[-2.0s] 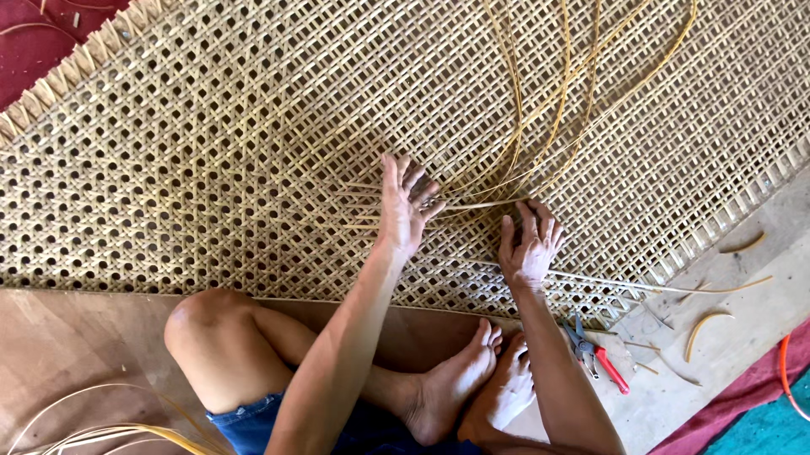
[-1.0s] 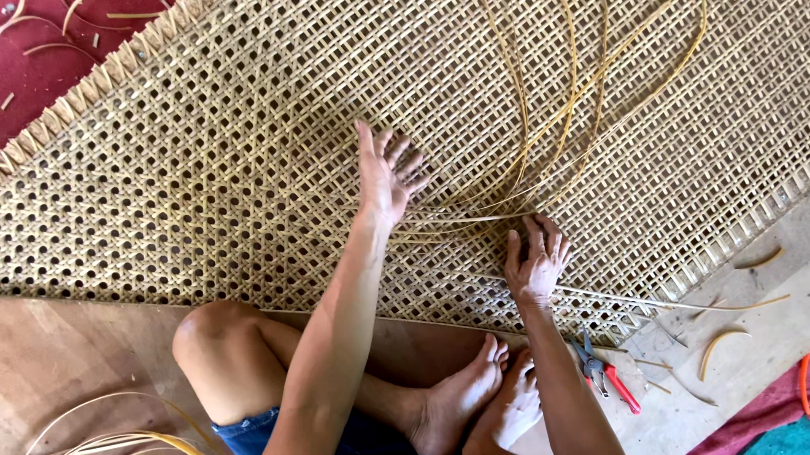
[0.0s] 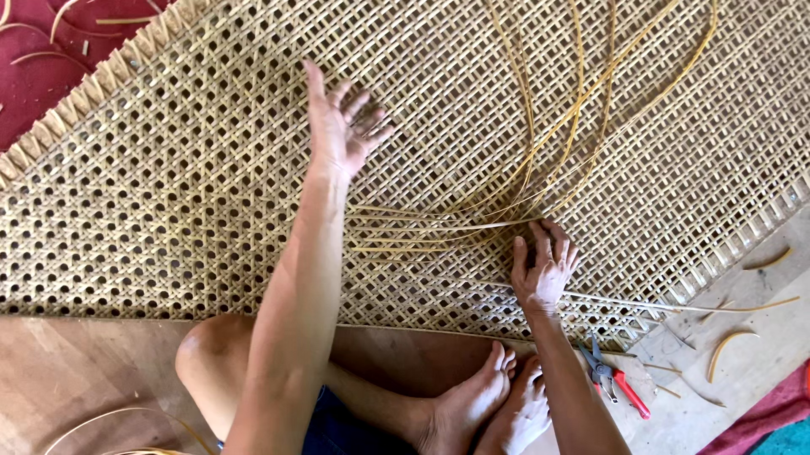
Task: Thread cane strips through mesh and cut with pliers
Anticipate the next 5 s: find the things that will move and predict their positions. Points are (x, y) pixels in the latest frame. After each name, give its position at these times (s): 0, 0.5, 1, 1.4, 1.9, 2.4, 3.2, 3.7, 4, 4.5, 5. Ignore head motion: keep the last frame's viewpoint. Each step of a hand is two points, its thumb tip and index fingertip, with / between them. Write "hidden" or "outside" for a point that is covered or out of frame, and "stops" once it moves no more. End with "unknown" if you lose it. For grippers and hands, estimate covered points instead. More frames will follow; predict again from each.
bunch of long cane strips: (575, 120) (575, 120) (575, 120) (575, 120) (575, 120) (557, 152) (381, 41) (356, 81) (418, 127) stops
single cane strip: (642, 305) (642, 305) (642, 305) (642, 305) (642, 305) (642, 305) (642, 305) (604, 307) (597, 327) (587, 353) (537, 341)
left hand: (301, 67)/(345, 76) (273, 13)/(316, 44) outside/(311, 16) outside (448, 237)/(439, 200) (440, 288)/(438, 282) (366, 108)/(373, 109) (448, 150)/(371, 148) (585, 362)/(563, 357) (495, 332)/(505, 324) (492, 362)/(449, 382)
right hand: (520, 237)/(531, 222) (518, 236)/(531, 221) (517, 234)/(530, 222) (515, 233)/(531, 221) (517, 239)/(530, 225) (515, 258)/(527, 240) (512, 347)/(509, 326) (542, 313)/(531, 315) (671, 352)/(662, 350) (777, 432)/(760, 426) (647, 357)/(642, 345)

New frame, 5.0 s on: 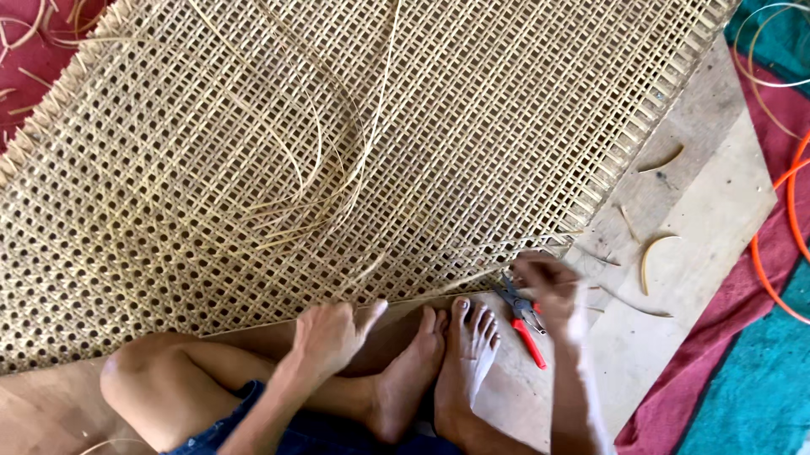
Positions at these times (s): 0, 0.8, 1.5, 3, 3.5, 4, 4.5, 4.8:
single cane strip: (449, 287) (300, 321) (366, 213) (370, 245) (376, 260) (481, 233) (364, 235) (363, 236)
left hand: (380, 304)/(351, 336) (386, 279)/(389, 293) (431, 254)/(432, 227) (403, 269)/(408, 264) (374, 296)/(378, 286) (480, 244)/(479, 227) (427, 272)/(427, 269) (427, 271)/(428, 267)
right hand: (526, 264)/(522, 255) (402, 249)/(406, 256) (447, 243)/(449, 242) (418, 250)/(424, 243) (440, 235)/(444, 232) (519, 215)/(521, 216) (443, 247)/(448, 242) (439, 250)/(445, 247)

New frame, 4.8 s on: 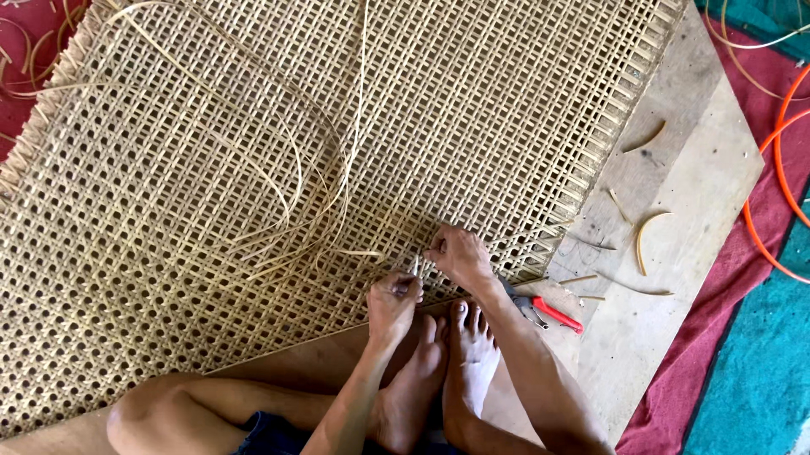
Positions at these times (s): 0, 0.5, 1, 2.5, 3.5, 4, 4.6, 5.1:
single cane strip: (352, 252) (353, 253) (353, 253) (533, 239) (618, 267) (411, 259) (386, 281) (399, 257)
left hand: (419, 282)/(420, 278) (418, 279)/(419, 277) (425, 273)/(423, 269) (382, 265)/(384, 258) (487, 264)/(485, 243) (447, 275)/(442, 271) (442, 282)/(443, 278) (442, 268)/(439, 266)
right hand: (429, 258)/(435, 253) (432, 260)/(434, 255) (433, 257)/(438, 242) (670, 222)/(666, 206) (785, 287)/(777, 278) (454, 247)/(457, 243) (450, 252)/(454, 245) (457, 246)/(462, 243)

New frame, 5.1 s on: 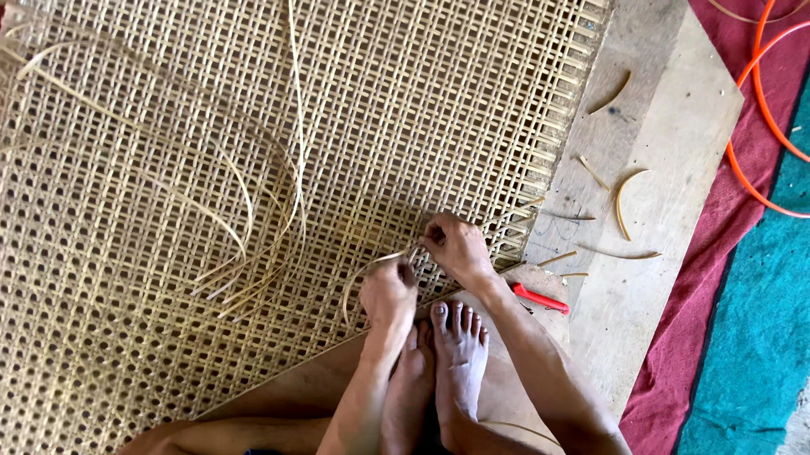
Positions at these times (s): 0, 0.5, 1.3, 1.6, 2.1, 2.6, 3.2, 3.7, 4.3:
single cane strip: (367, 265) (425, 253) (419, 244) (398, 262) (481, 213) (528, 199) (444, 250) (450, 244) (450, 240)
left hand: (411, 269)/(409, 267) (434, 256)/(433, 251) (418, 263)/(418, 255) (411, 292)/(406, 296) (406, 244)/(402, 240) (469, 243)/(460, 248) (458, 260)/(450, 265) (455, 258)/(453, 265) (449, 260)/(452, 257)
right hand: (425, 243)/(431, 238) (450, 231)/(450, 224) (452, 221)/(457, 216) (465, 212)/(463, 210) (573, 169)/(582, 168) (622, 164)/(622, 168) (460, 224)/(462, 224) stops

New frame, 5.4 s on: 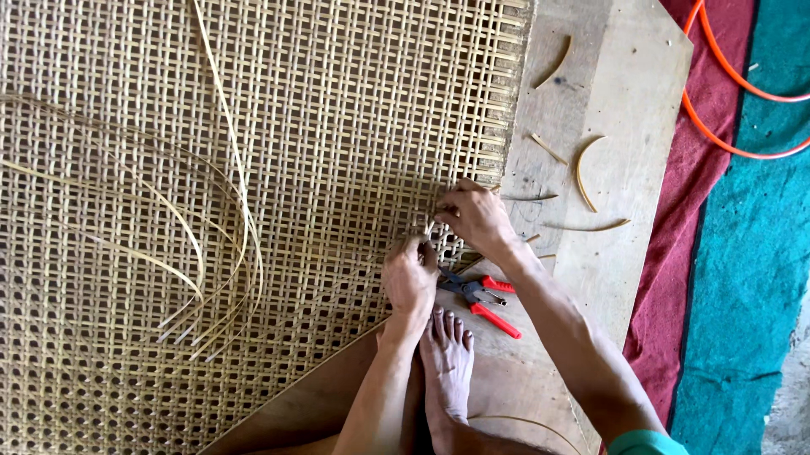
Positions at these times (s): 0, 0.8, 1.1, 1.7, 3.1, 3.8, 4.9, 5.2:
single cane strip: (428, 231) (431, 230) (433, 226) (433, 225) (532, 178) (454, 236) (456, 215) (477, 180)
left hand: (428, 244)/(431, 241) (428, 237)/(430, 233) (430, 238)/(430, 235) (431, 230)/(433, 226) (484, 210)/(482, 193) (454, 257)/(455, 263) (455, 228)/(451, 227) (452, 205)/(451, 201)
right hand: (440, 216)/(440, 209) (439, 220)/(441, 211) (443, 217)/(441, 214) (439, 214)/(438, 206) (660, 114)/(668, 125) (461, 199)/(462, 196) (461, 192)/(465, 188) (515, 144)/(517, 148)

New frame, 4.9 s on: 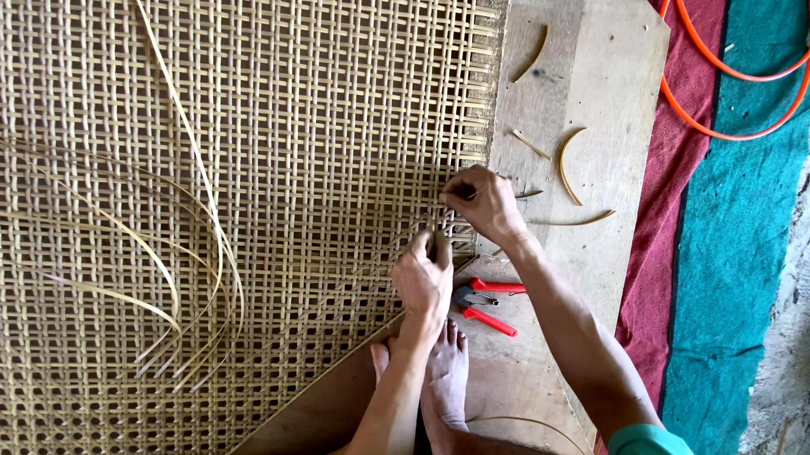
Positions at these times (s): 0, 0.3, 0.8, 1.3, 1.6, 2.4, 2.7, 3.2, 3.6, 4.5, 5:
single cane strip: (440, 220) (459, 183) (513, 219) (477, 234) (473, 231) (460, 228) (447, 220) (448, 213) (450, 206) (505, 143) (521, 145)
left hand: (440, 234)/(436, 232) (435, 209)/(434, 205) (489, 232)/(488, 235) (491, 252)/(485, 253) (478, 247)/(476, 249) (467, 241)/(470, 245) (447, 240)/(449, 246) (439, 225)/(445, 228) (443, 219)/(440, 222) (450, 197)/(449, 190) (347, 277)/(317, 251)
right hand: (444, 196)/(447, 190) (497, 146)/(498, 149) (527, 150)/(532, 148) (461, 207)/(463, 204) (460, 198)/(461, 195) (459, 203)/(460, 198) (466, 201)/(470, 191) (461, 197)/(473, 171) (462, 190)/(472, 164) (578, 104)/(583, 78) (487, 205)/(478, 192)

